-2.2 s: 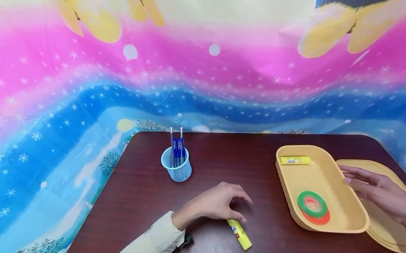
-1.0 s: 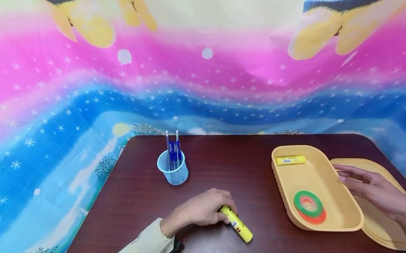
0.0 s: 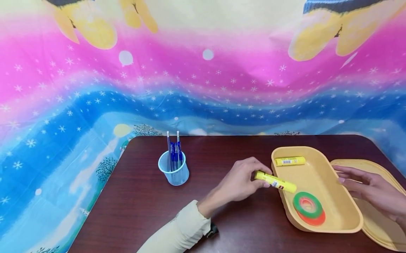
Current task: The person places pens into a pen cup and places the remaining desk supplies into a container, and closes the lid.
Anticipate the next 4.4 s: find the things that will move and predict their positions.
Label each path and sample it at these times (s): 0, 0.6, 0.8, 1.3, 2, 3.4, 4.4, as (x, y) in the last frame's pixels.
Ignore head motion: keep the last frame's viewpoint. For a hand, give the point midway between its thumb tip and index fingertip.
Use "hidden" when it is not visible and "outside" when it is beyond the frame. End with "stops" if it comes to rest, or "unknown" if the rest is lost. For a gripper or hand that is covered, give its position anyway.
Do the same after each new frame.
yellow glue stick: (276, 182) (298, 174) (305, 173) (313, 171) (309, 177) (296, 180) (296, 180)
left hand: (274, 181) (296, 173) (303, 172) (311, 170) (311, 176) (287, 178) (286, 181)

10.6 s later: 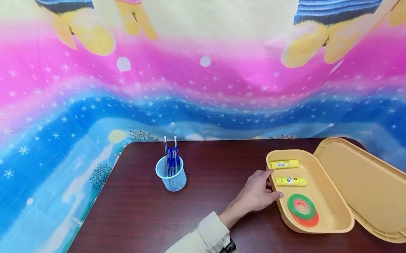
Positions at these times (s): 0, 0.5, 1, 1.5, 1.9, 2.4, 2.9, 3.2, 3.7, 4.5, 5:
yellow plastic container lid: hidden hidden (350, 182) (330, 182) (323, 183) (320, 188) (309, 187) stops
left hand: (281, 182) (282, 182) (281, 182) (281, 182) (281, 182) (280, 177) (286, 168) (282, 168) (284, 172) (283, 177) (283, 175)

